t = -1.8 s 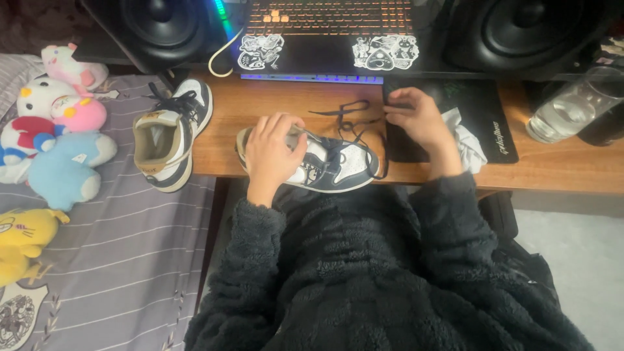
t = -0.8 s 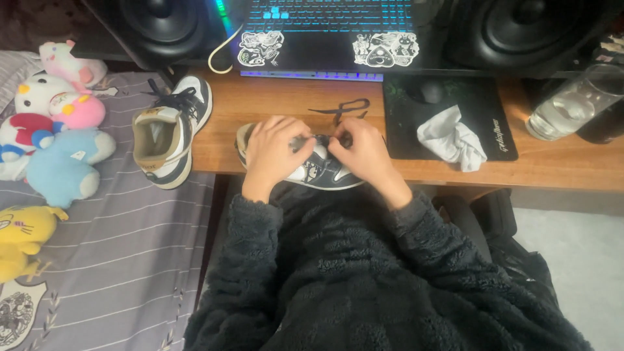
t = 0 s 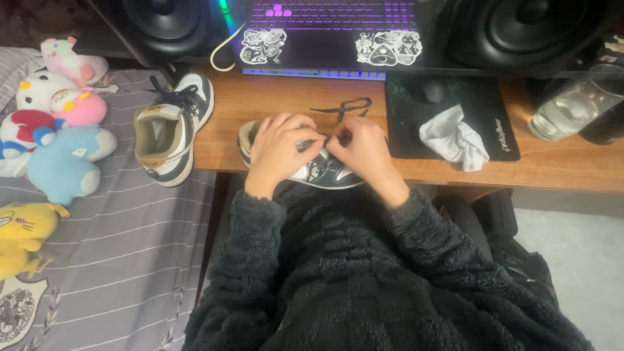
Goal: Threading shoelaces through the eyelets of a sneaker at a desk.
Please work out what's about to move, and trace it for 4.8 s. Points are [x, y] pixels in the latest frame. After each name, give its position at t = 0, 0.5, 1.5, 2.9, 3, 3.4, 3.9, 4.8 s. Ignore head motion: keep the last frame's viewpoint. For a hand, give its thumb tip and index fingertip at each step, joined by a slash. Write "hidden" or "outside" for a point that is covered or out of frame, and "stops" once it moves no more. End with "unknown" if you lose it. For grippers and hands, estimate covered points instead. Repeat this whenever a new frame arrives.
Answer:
right hand: [332, 140]/[338, 138] [334, 139]/[340, 137] [337, 138]/[341, 136] [342, 132]/[343, 130] [337, 136]/[338, 134] [341, 131]/[342, 130] [346, 126]/[346, 124] [345, 128]/[345, 125]

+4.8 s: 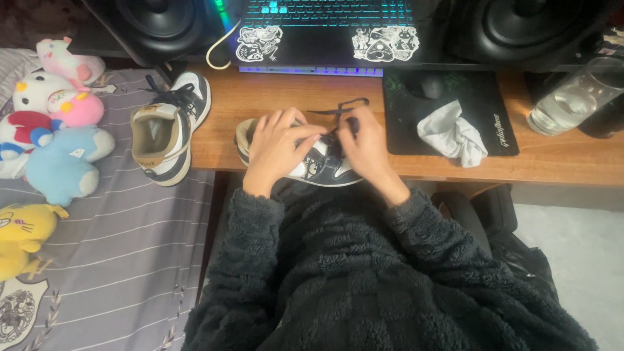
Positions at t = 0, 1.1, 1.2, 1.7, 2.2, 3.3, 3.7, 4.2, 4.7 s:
left hand: [318, 138]/[321, 135] [319, 139]/[322, 132] [319, 139]/[323, 132] [320, 140]/[322, 133] [321, 133]/[324, 127] [315, 133]/[320, 127] [314, 137]/[316, 135] [307, 137]/[311, 142] [306, 138]/[311, 142]
right hand: [343, 124]/[343, 122] [344, 123]/[345, 125] [343, 122]/[346, 124] [343, 122]/[346, 127] [341, 122]/[343, 126] [332, 125]/[339, 129] [343, 120]/[346, 124] [372, 120]/[380, 101] [331, 129]/[333, 129]

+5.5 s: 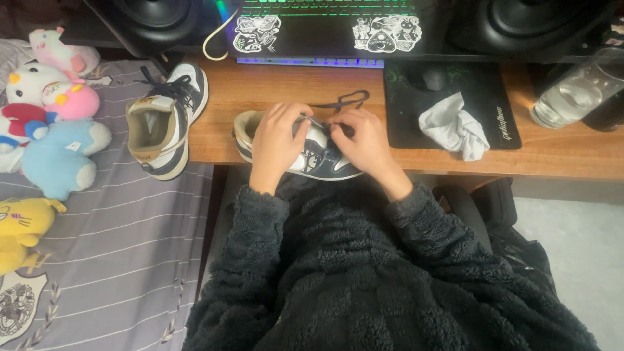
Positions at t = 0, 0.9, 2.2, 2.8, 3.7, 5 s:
dark navy shoelace: [338, 109] [338, 112] [340, 117] [338, 115] [334, 128] [351, 98]
right hand: [332, 128]/[329, 126] [336, 142]/[337, 133] [347, 131]/[344, 127] [350, 143]/[327, 144] [322, 131]/[327, 127] [322, 130]/[324, 125]

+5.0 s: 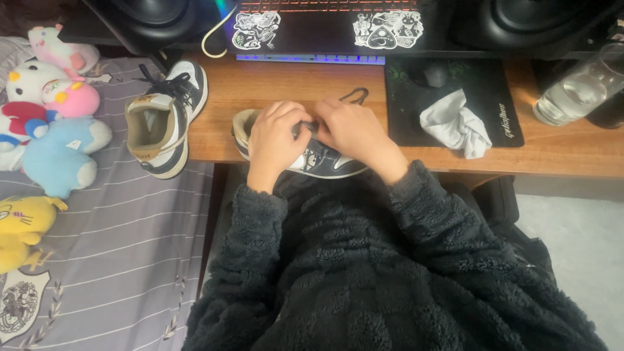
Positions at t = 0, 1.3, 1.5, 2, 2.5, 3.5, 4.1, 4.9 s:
dark navy shoelace: [351, 97] [333, 123] [332, 125] [332, 123] [332, 124] [343, 107] [353, 104] [355, 107]
right hand: [322, 129]/[324, 123] [322, 122]/[326, 119] [334, 109]/[336, 109] [335, 106]/[340, 108] [331, 109]/[334, 110] [328, 114]/[331, 113] [336, 103]/[335, 102] [324, 116]/[324, 113]

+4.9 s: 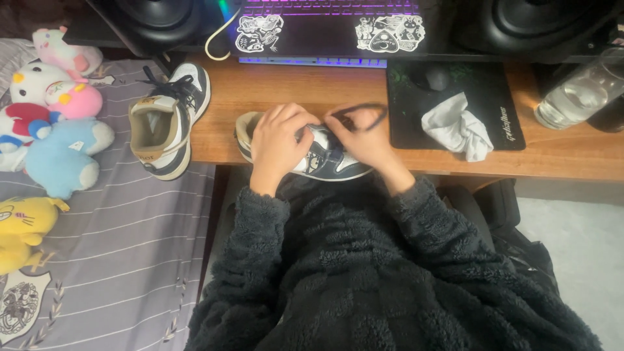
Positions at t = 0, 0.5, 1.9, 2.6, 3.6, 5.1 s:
dark navy shoelace: [357, 109] [350, 128] [352, 118] [353, 115] [363, 127] [346, 124]
left hand: [307, 129]/[315, 127] [307, 130]/[317, 126] [307, 130]/[314, 128] [307, 130]/[315, 128] [308, 130]/[327, 121] [311, 129]/[324, 124]
right hand: [327, 118]/[326, 115] [326, 118]/[327, 118] [323, 121]/[326, 119] [321, 118]/[331, 121] [395, 111]/[412, 126] [332, 125]/[338, 126]

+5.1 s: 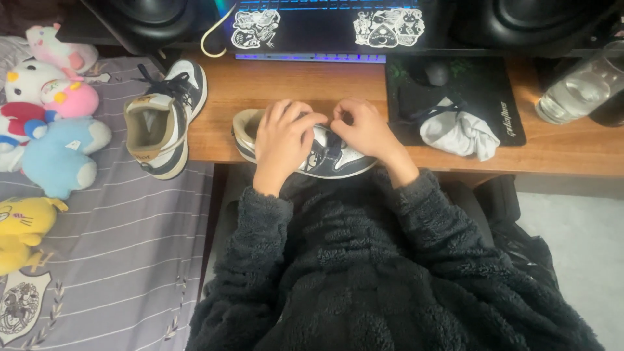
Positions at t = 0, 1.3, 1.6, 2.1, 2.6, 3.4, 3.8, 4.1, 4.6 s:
dark navy shoelace: [345, 121] [338, 125] [338, 125] [340, 125] [353, 115] [359, 108] [343, 121] [339, 121] [337, 116]
right hand: [331, 123]/[337, 123] [346, 103]/[345, 114] [338, 108]/[345, 116] [338, 110]/[338, 115] [354, 83]/[353, 102] [380, 62]/[385, 88] [350, 89]/[362, 68] [334, 111]/[344, 112] [328, 121]/[333, 120]

